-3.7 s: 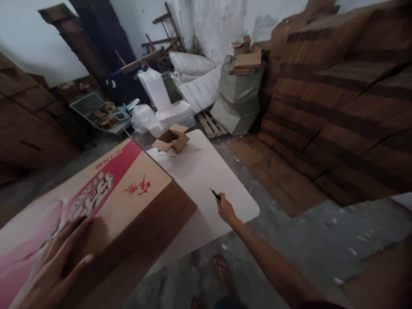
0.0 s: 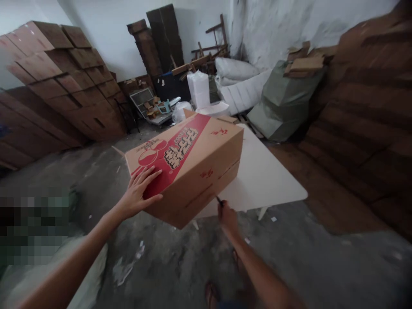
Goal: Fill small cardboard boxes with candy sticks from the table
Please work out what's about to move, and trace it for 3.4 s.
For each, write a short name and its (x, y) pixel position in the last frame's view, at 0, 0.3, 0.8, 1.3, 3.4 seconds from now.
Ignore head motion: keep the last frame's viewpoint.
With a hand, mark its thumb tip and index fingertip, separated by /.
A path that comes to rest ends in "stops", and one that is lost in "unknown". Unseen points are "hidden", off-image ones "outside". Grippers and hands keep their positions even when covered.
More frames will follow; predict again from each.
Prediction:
large cardboard carton with pink-red print: (187, 170) (191, 160) (196, 158) (197, 163) outside
slim black utility knife: hidden (267, 185) (274, 180) (274, 180) hidden
left hand: (162, 194)/(160, 171) (198, 164)/(190, 147) (219, 150)/(209, 135) (218, 148)/(209, 134) outside

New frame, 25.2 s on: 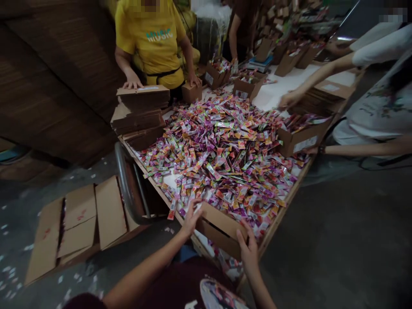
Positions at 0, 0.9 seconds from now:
left hand: (198, 208)/(197, 204) (210, 212)/(209, 200)

